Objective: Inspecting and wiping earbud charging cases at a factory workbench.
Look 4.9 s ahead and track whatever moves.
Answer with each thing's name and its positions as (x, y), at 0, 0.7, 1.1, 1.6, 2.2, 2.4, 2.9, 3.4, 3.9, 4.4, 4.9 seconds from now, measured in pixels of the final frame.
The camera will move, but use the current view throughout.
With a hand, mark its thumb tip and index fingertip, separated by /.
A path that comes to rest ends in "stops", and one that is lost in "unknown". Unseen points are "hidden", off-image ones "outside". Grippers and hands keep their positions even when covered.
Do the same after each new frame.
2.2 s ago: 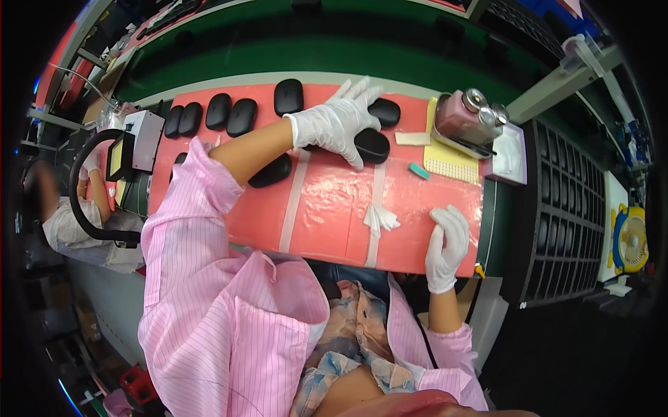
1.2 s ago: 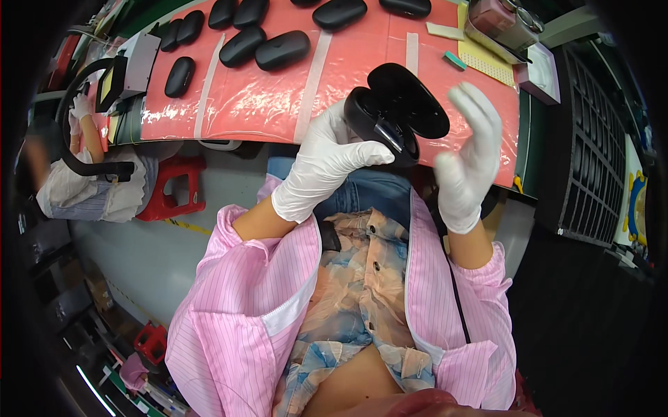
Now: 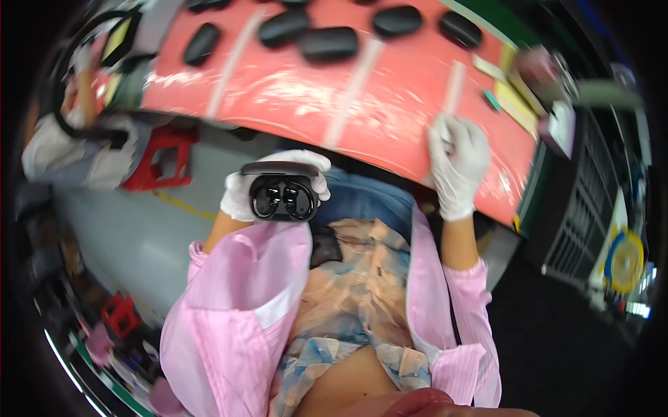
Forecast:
black earbud charging case: (283, 194) (166, 120) (143, 209) (335, 101) (399, 149) (406, 160) (405, 169) (417, 181) (412, 148) (413, 153) (413, 162)
small white wiping cloth: (443, 132) (449, 133) (573, 85) (570, 76) (419, 165) (433, 155) (421, 156) (458, 160) (472, 161) (465, 140) (453, 152)
left hand: (222, 173)/(326, 156) (150, 123)/(161, 119) (175, 179)/(199, 141) (224, 75)/(366, 44) (362, 110)/(432, 88) (394, 123)/(442, 112) (398, 111)/(438, 126) (410, 134)/(446, 145) (371, 85)/(432, 112) (377, 96)/(431, 124) (402, 133)/(428, 148)
right hand: (446, 132)/(453, 124) (451, 142)/(446, 127) (579, 93)/(581, 89) (576, 83)/(572, 72) (442, 178)/(423, 166) (449, 166)/(437, 157) (442, 178)/(423, 167) (476, 180)/(462, 163) (474, 169)/(471, 152) (463, 165)/(453, 154) (457, 164)/(455, 142)

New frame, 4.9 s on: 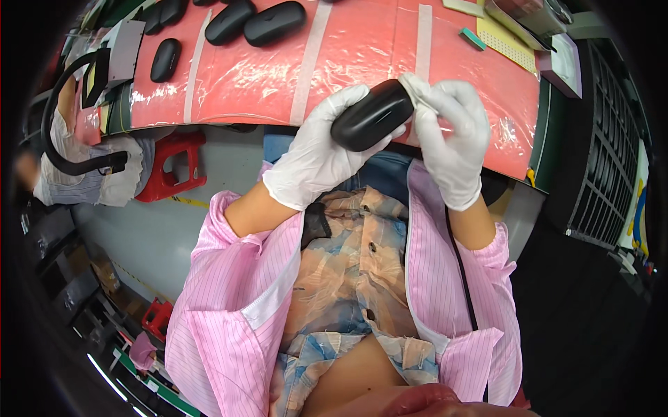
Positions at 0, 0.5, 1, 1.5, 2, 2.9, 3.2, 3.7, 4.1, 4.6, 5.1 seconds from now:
black earbud charging case: (373, 115) (375, 99) (380, 108) (368, 104) (352, 99) (350, 97) (345, 98) (355, 98) (366, 111) (335, 107) (369, 85)
small white wiping cloth: (413, 92) (415, 105) (413, 97) (409, 88) (352, 133) (347, 115) (403, 109) (349, 140) (424, 123) (345, 166) (410, 80)
left hand: (351, 86)/(387, 95) (382, 123)/(369, 53) (396, 124)/(364, 41) (377, 120)/(358, 51) (303, 58)/(367, 72) (311, 43)/(365, 65) (315, 45)/(400, 61) (329, 46)/(361, 70) (346, 51)/(378, 72) (284, 54)/(402, 42) (389, 65)/(377, 51)
right hand: (424, 105)/(409, 79) (416, 104)/(401, 86) (392, 118)/(373, 103) (410, 97)/(396, 71) (388, 137)/(347, 128) (384, 127)/(343, 117) (415, 126)/(396, 110) (384, 150)/(343, 143) (426, 132)/(415, 116) (372, 173)/(343, 162) (393, 133)/(414, 72)

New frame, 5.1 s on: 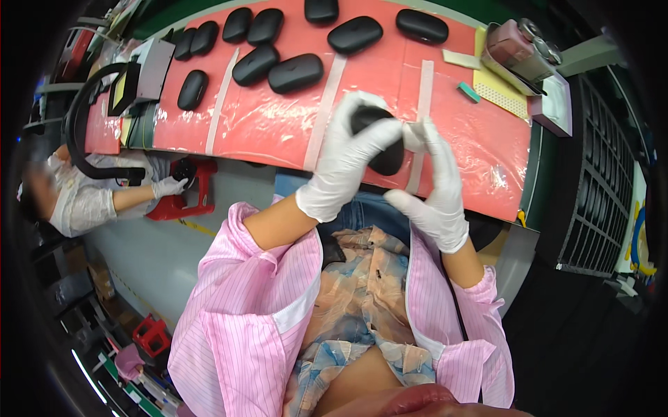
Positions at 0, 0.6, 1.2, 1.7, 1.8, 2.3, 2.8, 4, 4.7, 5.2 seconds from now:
black earbud charging case: (378, 140) (517, 131) stops
black earbud charging case: (422, 26) (431, 42) (402, 166) (422, 169) (420, 165) (350, 197) (199, 168) (197, 188) (268, 186) (279, 181)
small white wiping cloth: (413, 136) (417, 137) (417, 137) (417, 137) (417, 137) (417, 137) (407, 141) (281, 146) (303, 164) (320, 148)
left hand: (396, 124)/(386, 108) (418, 62)/(423, 29) (404, 188)/(401, 130) (412, 207)/(413, 144) (409, 198)/(412, 145) (250, 157)/(398, 160) (177, 171)/(198, 156) (160, 189)/(216, 134) (227, 160)/(308, 125) (245, 147)/(320, 129)
right hand: (396, 182)/(417, 128) (512, 139)/(534, 117) (412, 197)/(413, 144) (454, 185)/(457, 178) (505, 176)/(510, 175) (479, 172)/(483, 153) (418, 145)/(411, 132) (317, 146)/(299, 139) (344, 164)/(315, 158) (370, 149)/(336, 140)

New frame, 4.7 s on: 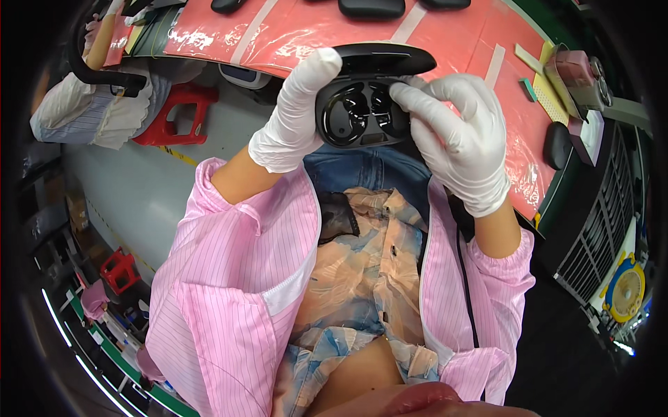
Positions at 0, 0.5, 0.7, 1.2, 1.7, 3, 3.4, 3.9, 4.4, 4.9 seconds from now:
black earbud charging case: (365, 99) (382, 99) (384, 100) (402, 114) (410, 102) (422, 124) (436, 125) (434, 125) (441, 122) (434, 115)
small white wiping cloth: (401, 93) (428, 84) (380, 124) (428, 61) (501, 99) (451, 140) (507, 119) (488, 118) (501, 109) (504, 105)
left hand: (328, 48)/(407, 55) (350, 44)/(423, 65) (363, 35)/(421, 61) (378, 39)/(434, 76) (375, 36)/(438, 81) (418, 95)/(430, 108) (447, 135)/(448, 97) (436, 139)/(446, 79) (436, 134)/(454, 68) (440, 143)/(435, 54)
right hand: (425, 111)/(405, 93) (458, 106)/(440, 83) (412, 140)/(380, 124) (438, 76)/(417, 59) (493, 113)/(488, 96) (433, 158)/(420, 139) (489, 120)/(477, 99) (453, 131)/(449, 112) (475, 135)/(470, 101) (471, 122)/(465, 97)

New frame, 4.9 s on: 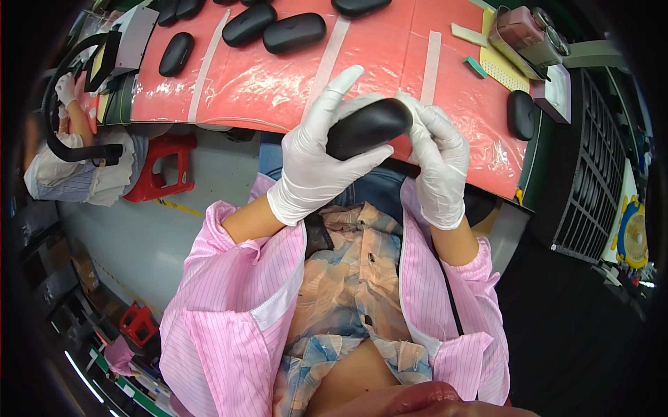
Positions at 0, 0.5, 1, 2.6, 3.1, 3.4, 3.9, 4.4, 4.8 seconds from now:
black earbud charging case: (368, 128) (361, 119) (363, 117) (354, 123) (350, 103) (352, 120) (338, 119) stops
small white wiping cloth: (407, 105) (383, 105) (394, 103) (361, 121) (345, 152) (401, 93) (387, 141) (370, 142) (421, 141)
left hand: (384, 153)/(352, 69) (381, 135)/(374, 90) (380, 133)/(370, 92) (304, 79)/(373, 88) (310, 75)/(351, 74) (319, 72)/(359, 82) (306, 70)/(388, 86) (293, 71)/(402, 74) (301, 62)/(409, 70)
right hand: (410, 122)/(398, 99) (389, 128)/(377, 103) (396, 118)/(390, 91) (396, 136)/(359, 121) (366, 162)/(341, 152) (415, 108)/(394, 87) (398, 151)/(377, 137) (385, 155)/(361, 145) (426, 157)/(412, 139)

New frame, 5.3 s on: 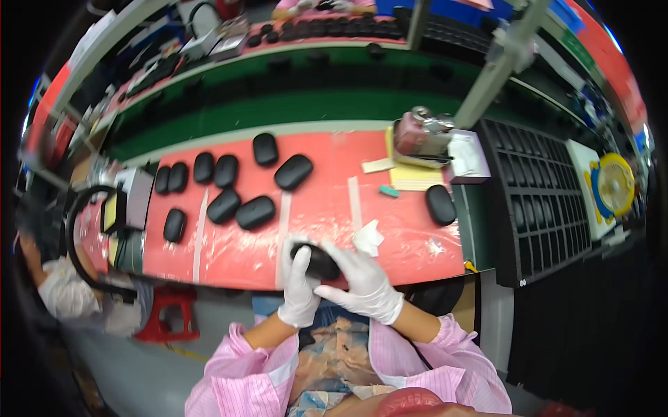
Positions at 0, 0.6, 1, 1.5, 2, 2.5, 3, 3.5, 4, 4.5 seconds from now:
black earbud charging case: (440, 204) (440, 204) (436, 202) (431, 199) (580, 195) (560, 212) (563, 214) (556, 206) hidden hidden
black earbud charging case: (316, 262) (434, 231) (454, 237) (416, 219) (567, 193) (549, 215) (550, 215) (550, 215) hidden hidden
left hand: (299, 248)/(308, 243) (395, 249)/(226, 70) (351, 317)/(203, 90) (322, 248)/(317, 217) (321, 256)/(325, 239) (331, 262)/(333, 242) (338, 263)/(342, 245) (335, 265)/(339, 247) (288, 84)/(280, 66) (287, 67)/(269, 58)
right hand: (323, 290)/(329, 241) (431, 244)/(443, 219) (469, 221)/(474, 211) (417, 223)/(429, 207) (561, 199)/(573, 198) (558, 214)/(568, 205) (563, 214)/(569, 205) (428, 248)/(423, 229) (418, 255)/(417, 236) (423, 266)/(423, 248)

